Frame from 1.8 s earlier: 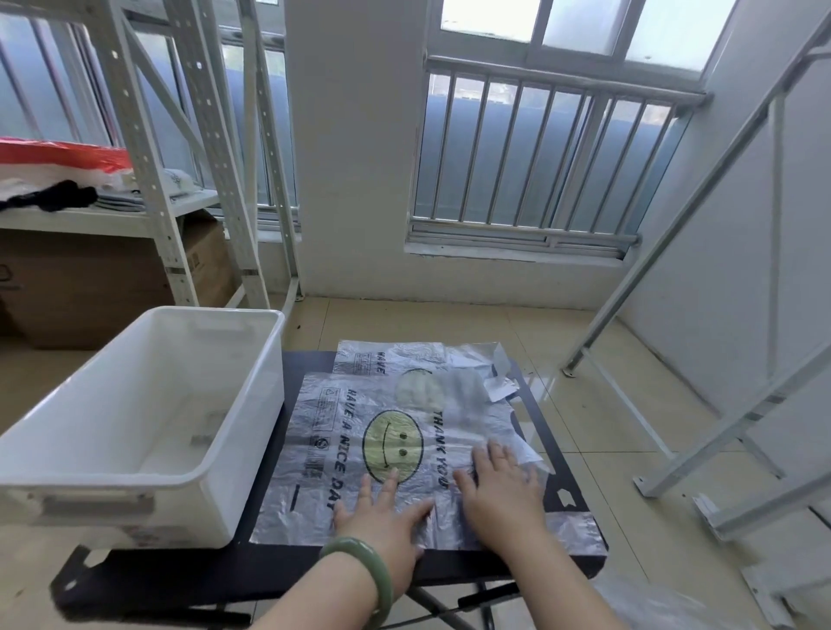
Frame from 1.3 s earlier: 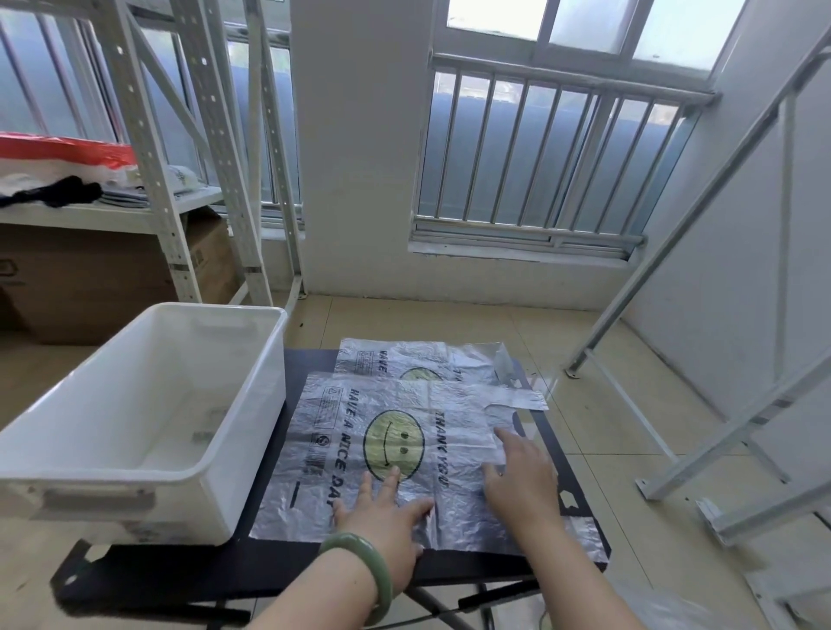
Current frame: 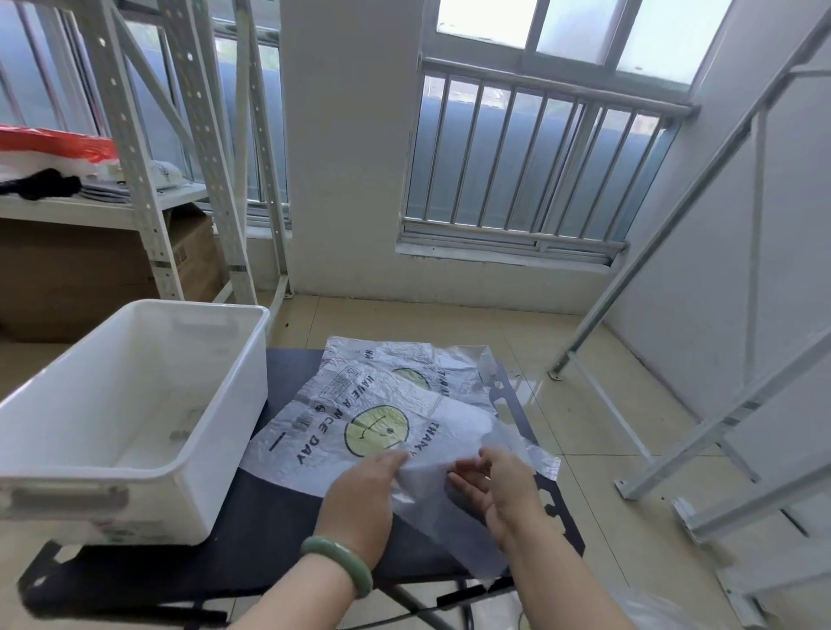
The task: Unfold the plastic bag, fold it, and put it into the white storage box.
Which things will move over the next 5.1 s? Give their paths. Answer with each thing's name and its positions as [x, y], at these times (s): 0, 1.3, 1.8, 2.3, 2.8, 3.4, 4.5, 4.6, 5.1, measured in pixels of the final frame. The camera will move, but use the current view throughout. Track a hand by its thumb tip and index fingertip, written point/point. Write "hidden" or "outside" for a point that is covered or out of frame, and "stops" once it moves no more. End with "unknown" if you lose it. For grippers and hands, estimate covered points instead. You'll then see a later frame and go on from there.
translucent smiley-face plastic bag: [387, 442] [402, 462] [400, 463] [403, 466] [406, 472] [413, 458] stops
left hand: [385, 461]/[407, 425] [306, 458]/[315, 452] [297, 459]/[304, 438] [308, 461]/[325, 439] [344, 470]/[341, 419] [326, 492]/[324, 450] [314, 510]/[333, 454] [315, 500]/[333, 450] [307, 483]/[318, 461]
right hand: [474, 466]/[465, 458] [478, 454]/[493, 494] [479, 434]/[507, 469] [465, 457]/[484, 416] [402, 469]/[401, 441] [381, 491]/[390, 445] [381, 494]/[391, 447] [381, 493]/[391, 446] [383, 493]/[397, 443]

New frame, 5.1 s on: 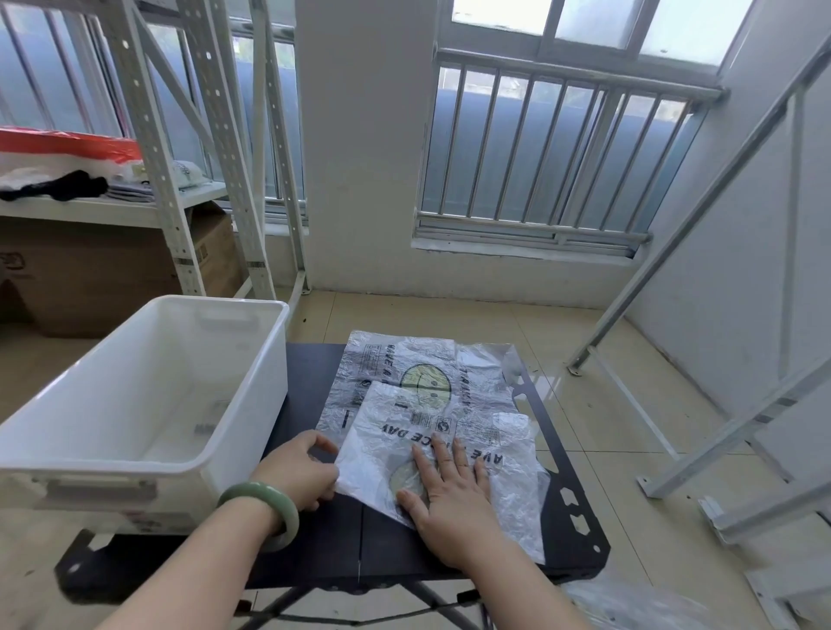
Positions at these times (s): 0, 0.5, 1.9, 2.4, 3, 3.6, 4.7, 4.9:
translucent smiley-face plastic bag: [431, 452] [426, 452] [451, 468] [434, 465] [425, 451] [427, 462] [434, 417] [434, 406]
left hand: [327, 475]/[338, 453] [330, 468]/[334, 437] [394, 457]/[402, 471] [374, 450]/[359, 410] [423, 478]/[425, 439] [376, 452]/[355, 420] [372, 416]/[388, 404] [371, 407]/[387, 396]
right hand: [402, 486]/[416, 437] [411, 475]/[424, 426] [542, 447]/[499, 446] [488, 467]/[508, 420] [421, 467]/[433, 429] [437, 468]/[459, 427] [478, 433]/[503, 416] [481, 434]/[478, 431]

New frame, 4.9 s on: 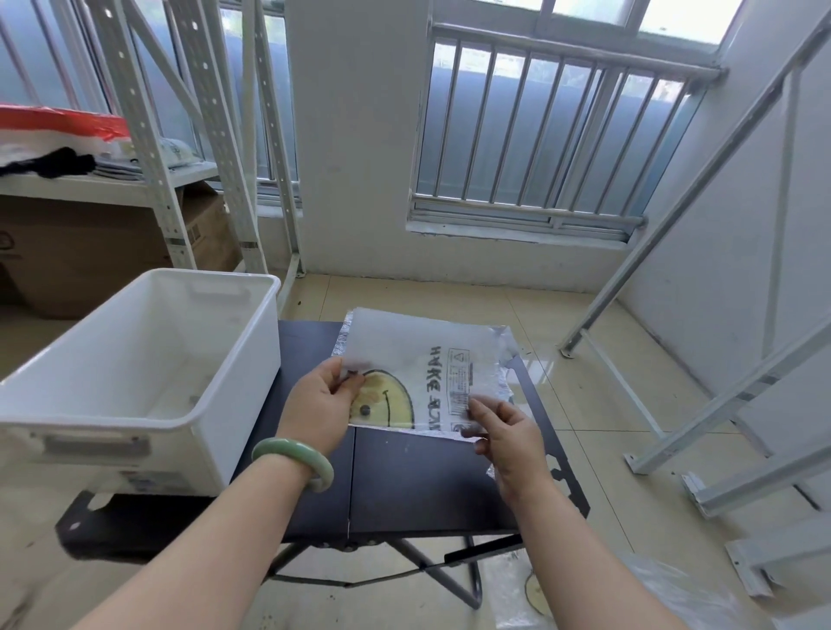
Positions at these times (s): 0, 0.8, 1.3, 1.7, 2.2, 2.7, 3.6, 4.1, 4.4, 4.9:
translucent smiley-face plastic bag: [422, 374] [189, 249] [151, 352] [158, 375] [184, 388] stops
translucent smiley-face plastic bag: [504, 348] [504, 348] [504, 348] [504, 348] [504, 348] [504, 348] [416, 405] [396, 394] [385, 387] [384, 385]
left hand: [360, 376]/[376, 365] [150, 290]/[70, 223] [91, 350]/[109, 355] [90, 355]/[102, 387] [139, 327]/[132, 341] [335, 363]/[352, 339] [390, 451]/[390, 401] [416, 477]/[410, 417] [408, 460]/[398, 406] [392, 441]/[394, 400]
right hand: [468, 404]/[465, 401] [339, 234]/[321, 229] [223, 268]/[211, 266] [217, 318]/[239, 333] [211, 299]/[211, 289] [404, 380]/[409, 349] [436, 453]/[427, 417] [472, 419]/[490, 395] [502, 400]/[510, 368] [398, 458]/[420, 415]

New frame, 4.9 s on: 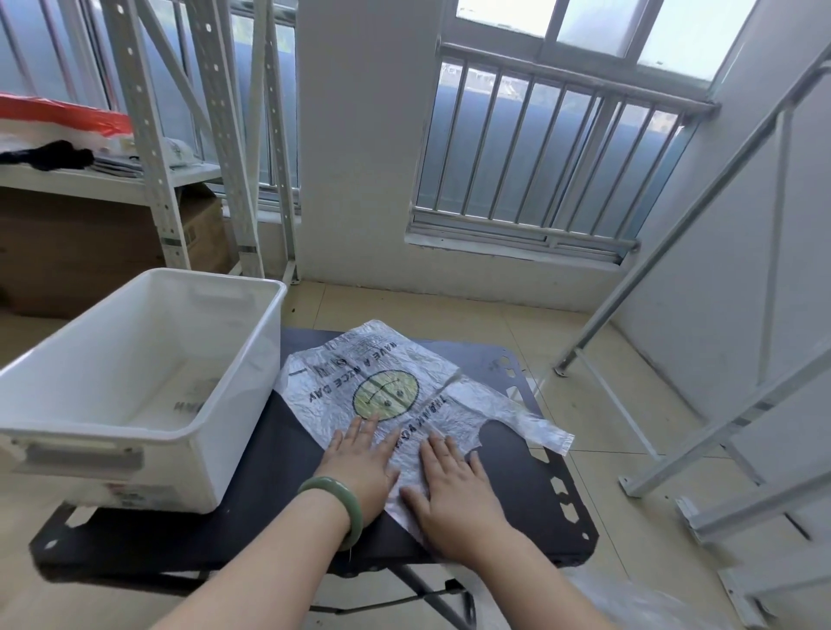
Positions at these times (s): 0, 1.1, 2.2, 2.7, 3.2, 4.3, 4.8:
translucent smiley-face plastic bag: [388, 399] [394, 398] [416, 434] [415, 442] [414, 440] [424, 441] [432, 432]
left hand: [396, 459]/[398, 415] [353, 413]/[353, 432] [331, 415]/[320, 416] [332, 432]/[337, 400] [358, 433]/[349, 395] [441, 498]/[457, 485] [402, 475]/[443, 474]
right hand: [403, 477]/[425, 432] [498, 460]/[483, 421] [494, 427]/[509, 466] [491, 428]/[507, 428] [457, 446]/[482, 416] [544, 442]/[537, 439] [488, 445]/[502, 466]

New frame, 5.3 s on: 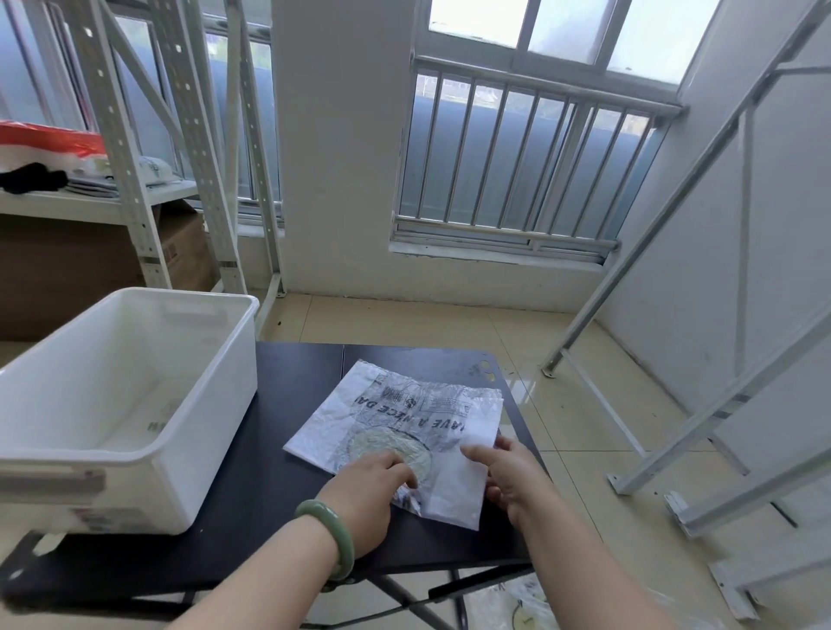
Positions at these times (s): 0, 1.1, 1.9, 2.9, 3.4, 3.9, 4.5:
translucent smiley-face plastic bag: [403, 439] [399, 420] [387, 448] [386, 448] [387, 453] [387, 453] [389, 435]
left hand: [387, 485]/[422, 474] [334, 427]/[347, 420] [306, 445]/[311, 402] [352, 464]/[343, 425] [339, 478]/[327, 429] [328, 458]/[302, 429] [335, 452]/[340, 440]
right hand: [459, 454]/[475, 440] [444, 438]/[469, 399] [437, 437]/[464, 406] [382, 458]/[413, 419] [411, 453]/[437, 416] [411, 455]/[437, 418] [424, 440]/[450, 405]

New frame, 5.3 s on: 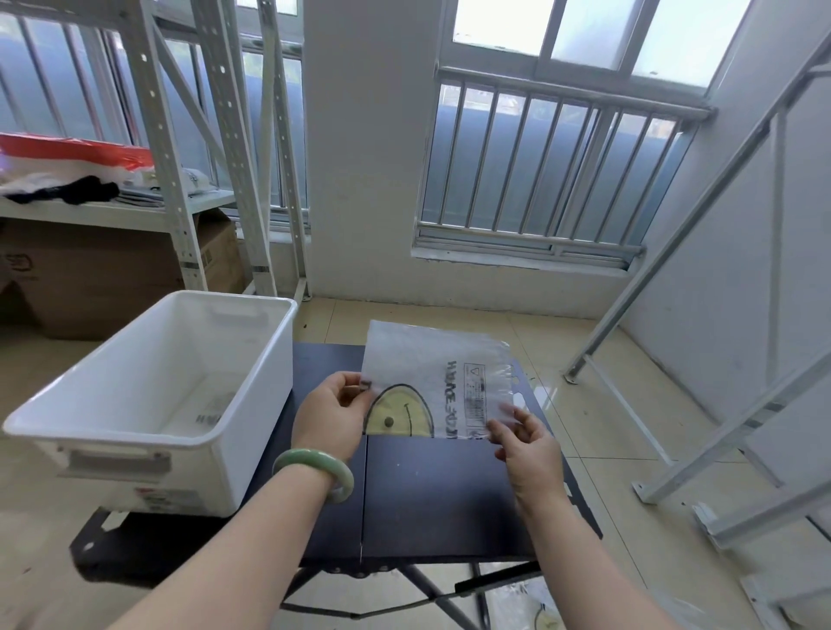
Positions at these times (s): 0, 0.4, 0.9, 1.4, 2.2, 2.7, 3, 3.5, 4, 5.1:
translucent smiley-face plastic bag: [435, 384] [418, 336] [219, 284] [183, 368] [200, 409] [200, 409] [200, 409] hidden hidden hidden
left hand: [377, 383]/[372, 381] [351, 357]/[357, 327] [179, 335]/[176, 302] [119, 360]/[144, 352] [164, 370]/[148, 390] [219, 337]/[205, 308] [307, 364]/[304, 330] [553, 408]/[558, 380] [703, 563]/[714, 540] outside
right hand: [490, 423]/[497, 405] [489, 363]/[497, 343] [337, 254]/[324, 245] [250, 289]/[235, 295] [244, 325]/[252, 340] [260, 322]/[265, 293] [344, 320]/[352, 288] [649, 392]/[650, 361] outside outside

